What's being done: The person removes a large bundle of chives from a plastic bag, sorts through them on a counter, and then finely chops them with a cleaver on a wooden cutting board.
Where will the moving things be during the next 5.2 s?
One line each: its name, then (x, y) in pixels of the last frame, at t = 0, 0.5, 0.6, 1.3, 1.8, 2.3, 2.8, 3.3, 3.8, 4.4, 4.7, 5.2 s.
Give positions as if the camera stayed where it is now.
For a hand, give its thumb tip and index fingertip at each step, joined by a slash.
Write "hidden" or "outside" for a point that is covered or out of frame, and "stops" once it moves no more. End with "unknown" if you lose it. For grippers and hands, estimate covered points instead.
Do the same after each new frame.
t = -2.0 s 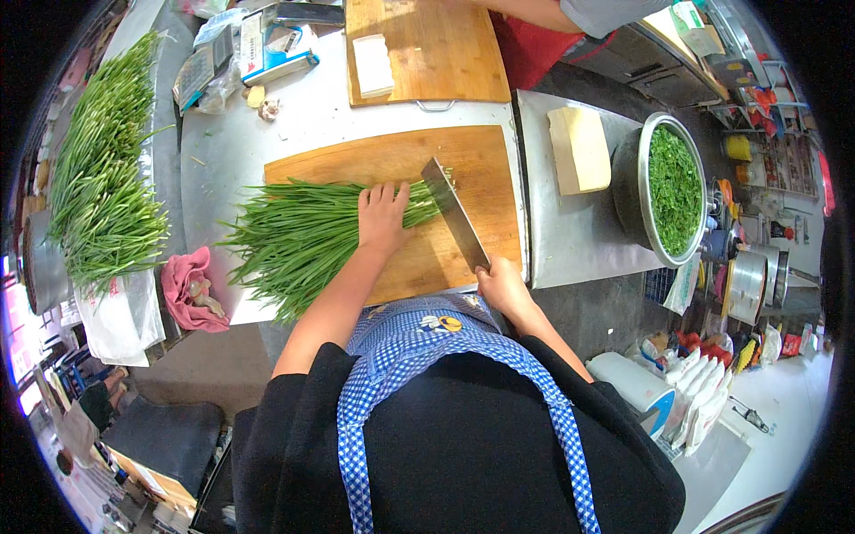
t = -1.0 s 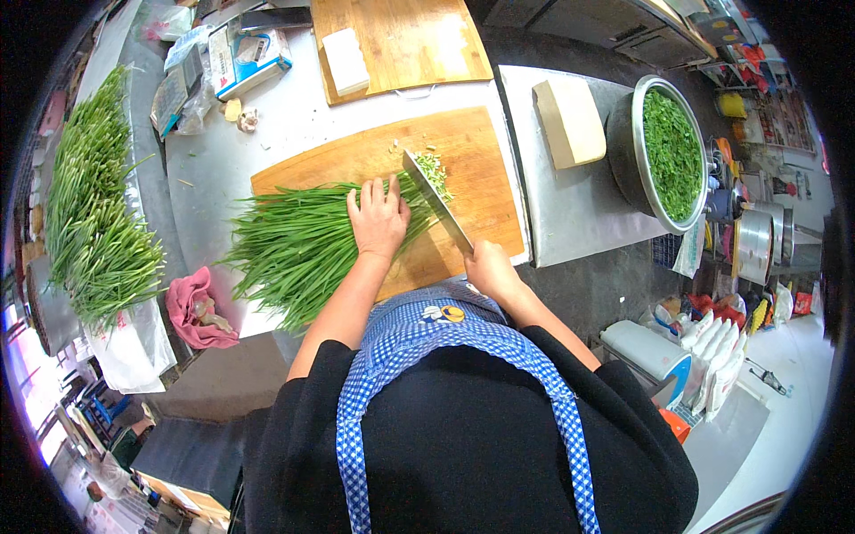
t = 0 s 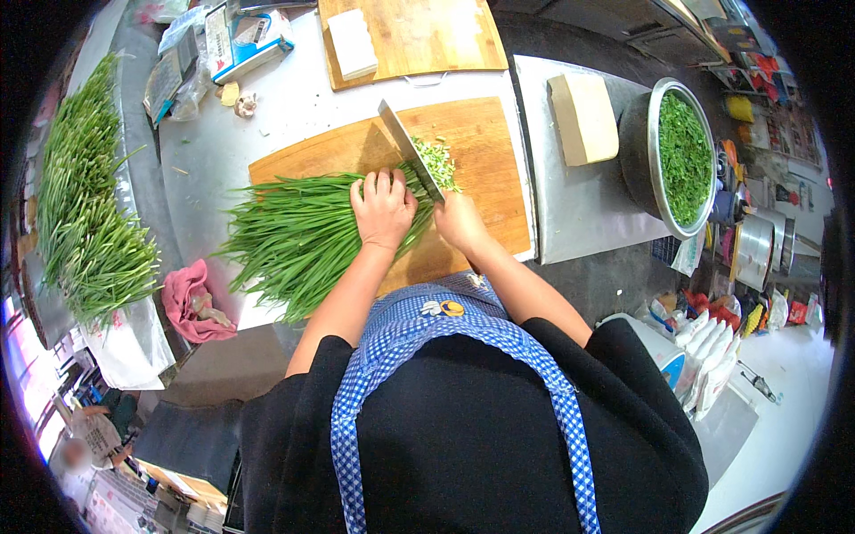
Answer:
steel cleaver: (414, 156) (440, 202) (422, 185) (468, 162) (466, 175) (435, 197) (409, 153) (432, 209) (400, 154) (408, 158) (423, 141) (463, 171)
left hand: (405, 192)/(396, 172) (407, 194)/(396, 177) (406, 193)/(395, 176) (414, 238)/(387, 180) (393, 219)/(378, 167) (393, 218)/(382, 175) (399, 228)/(379, 170) (388, 196)/(377, 175) (388, 196)/(372, 174) (402, 203)/(391, 190) (413, 214)/(361, 174) (383, 234)/(362, 177)
right hand: (439, 205)/(438, 206) (466, 250)/(469, 254) (449, 232)/(451, 234) (471, 214)/(470, 222) (474, 230)/(473, 237) (461, 251)/(457, 253) (427, 203)/(426, 206) (459, 257)/(461, 261) (427, 205)/(429, 207) (430, 207)/(428, 200) (435, 188)/(438, 199) (471, 224)/(468, 230)

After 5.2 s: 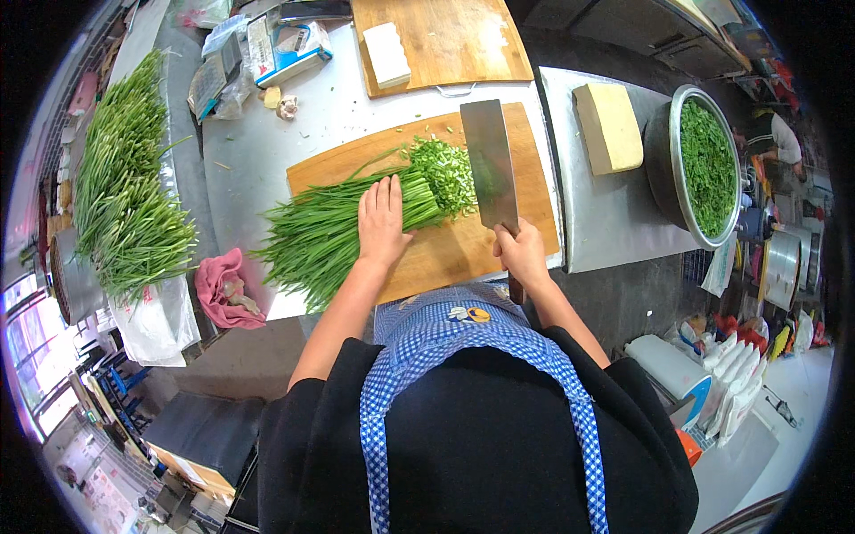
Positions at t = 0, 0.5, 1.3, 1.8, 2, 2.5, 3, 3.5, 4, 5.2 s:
steel cleaver: (492, 175) (489, 181) (418, 174) (448, 206) (411, 175) (451, 167) (480, 191) (473, 190) (450, 195) (410, 173)
bunch of green chives: (342, 231) (356, 231) (346, 244) (346, 246) (344, 246) (354, 239) (349, 242) (340, 240) (354, 244) (348, 256)
left hand: (414, 235)/(396, 178) (408, 176)/(389, 160) (411, 203)/(403, 187) (413, 204)/(401, 189) (412, 201)/(402, 187) (416, 206)/(375, 166) (419, 252)/(386, 194) (402, 232)/(371, 186) (392, 219)/(359, 182) (391, 206)/(370, 188)
right hand: (499, 226)/(496, 232) (499, 235)/(495, 240) (448, 217)/(451, 218) (479, 250)/(480, 253) (444, 217)/(446, 220) (470, 218)/(473, 228) (493, 244)/(492, 250) (488, 244)/(490, 258) (476, 246)/(482, 259) (438, 221)/(444, 224)

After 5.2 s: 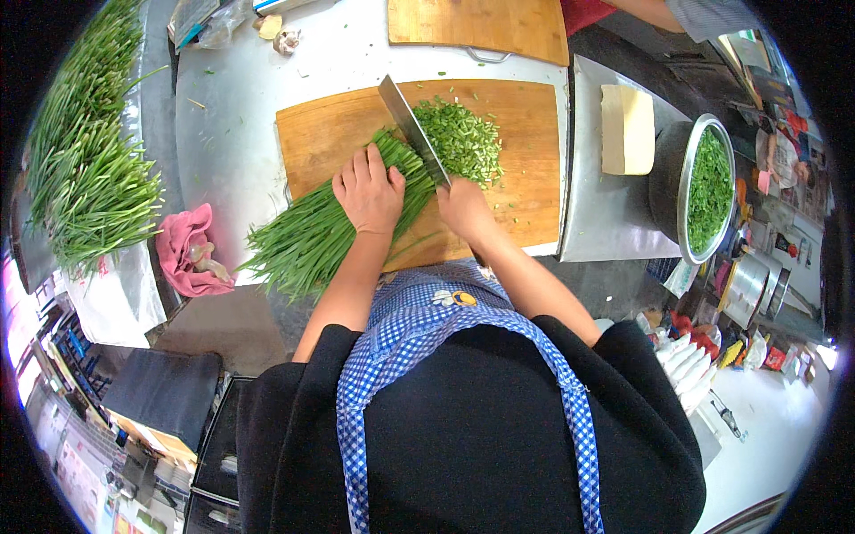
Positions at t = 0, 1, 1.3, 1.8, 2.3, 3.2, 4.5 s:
steel cleaver: (417, 135) (466, 128) (490, 158) (470, 158) (438, 176) (433, 178) (470, 159)
bunch of green chives: (337, 220) (338, 222) (339, 214) (344, 209) (334, 217) (331, 229) (321, 213)
left hand: (391, 169)/(371, 146) (433, 220)/(373, 163) (417, 217)/(378, 165) (388, 181)/(363, 122) (384, 174)/(361, 148) (388, 177)/(372, 154) (381, 194)/(347, 148)
right hand: (441, 192)/(446, 195) (471, 181)/(472, 203) (488, 210)/(483, 222) (480, 217)/(480, 226) (472, 236)/(476, 236) (465, 221)/(468, 222) (483, 217)/(483, 230)

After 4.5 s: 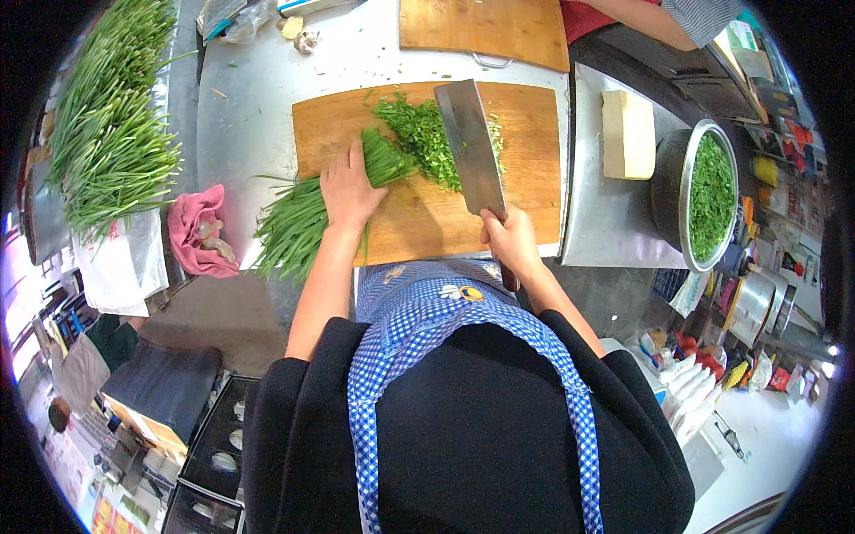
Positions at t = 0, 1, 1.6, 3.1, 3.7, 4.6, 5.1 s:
steel cleaver: (473, 156) (399, 127) (390, 117) (388, 127) (367, 129) (391, 133) (466, 177)
bunch of green chives: (327, 203) (331, 211) (328, 213) (324, 219) stops
left hand: (386, 188)/(357, 142) (382, 168)/(357, 145) (383, 168)/(358, 145) (379, 180)/(358, 160) (375, 183)/(360, 162) (377, 182)/(356, 158) (390, 212)/(355, 160)
right hand: (484, 213)/(484, 226) (424, 176)/(430, 184) (416, 170)/(421, 179) (414, 176)/(418, 180) (402, 173)/(409, 174) (416, 178)/(423, 184) (481, 228)/(488, 249)

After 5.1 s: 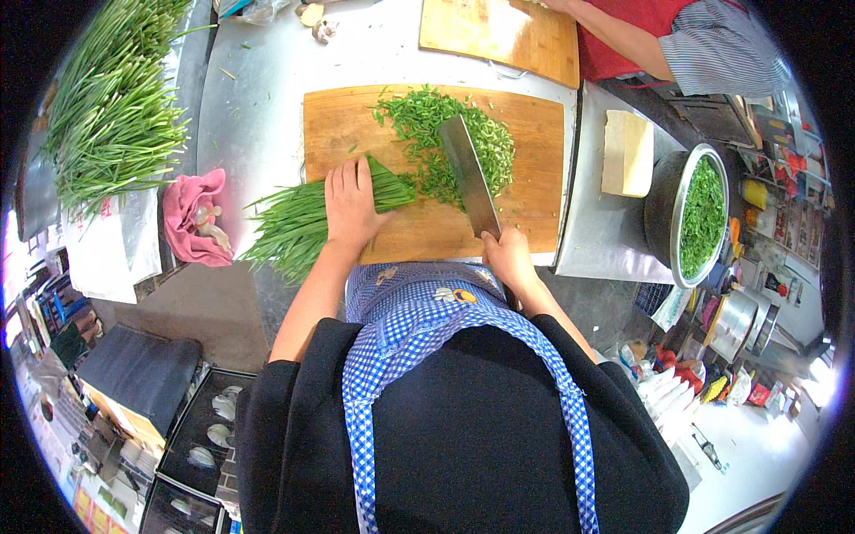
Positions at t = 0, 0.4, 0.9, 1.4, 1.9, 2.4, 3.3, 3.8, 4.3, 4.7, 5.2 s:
steel cleaver: (472, 182) (445, 174) (400, 135) (396, 152) (412, 180) (439, 136) (429, 190) (409, 151) (376, 146) (443, 147) (446, 163)
bunch of green chives: (321, 215) (342, 206) (340, 213) (337, 218) (335, 222) (333, 215) (341, 221) (340, 220) (333, 230) (334, 219) (333, 209)
left hand: (393, 211)/(363, 156) (395, 194)/(356, 147) (384, 182)/(359, 156) (385, 182)/(363, 156) (384, 184)/(362, 159) (399, 185)/(358, 154) (388, 188)/(368, 163) (384, 185)/(368, 163) (387, 187)/(373, 166) (413, 197)/(362, 162) (392, 198)/(364, 148)
right hand: (483, 233)/(488, 254) (467, 234)/(475, 248) (424, 189)/(427, 194) (423, 202)/(430, 205) (442, 232)/(448, 236) (451, 185)/(455, 197) (457, 242)/(467, 250) (434, 200)/(438, 205) (409, 193)/(417, 199) (454, 202)/(457, 216) (462, 218)/(467, 234)

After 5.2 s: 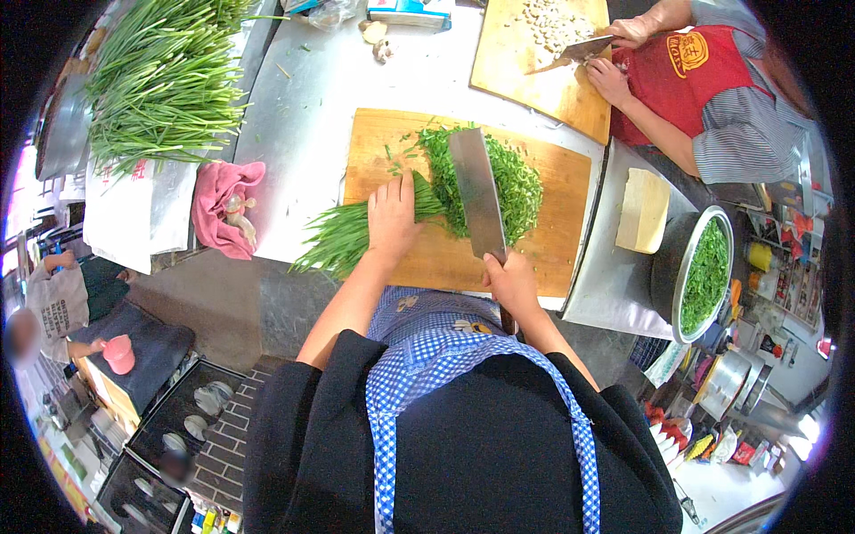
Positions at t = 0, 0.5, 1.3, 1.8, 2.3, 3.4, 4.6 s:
steel cleaver: (480, 200) (452, 215) (415, 177) (438, 207) (453, 192) (422, 181) (463, 200)
bunch of green chives: (363, 226) (371, 235) (364, 241) (364, 243) (363, 239) (371, 238) (370, 241)
left hand: (422, 225)/(404, 173) (416, 216)/(400, 189) (417, 214)/(403, 188) (419, 216)/(403, 195) (424, 220)/(396, 187) (412, 218)/(402, 193) (422, 240)/(397, 197)
right hand: (487, 254)/(489, 270) (471, 269)/(478, 275) (441, 226)/(444, 232) (461, 258)/(465, 260) (466, 247)/(468, 251) (443, 234)/(444, 236) (475, 254)/(477, 256)

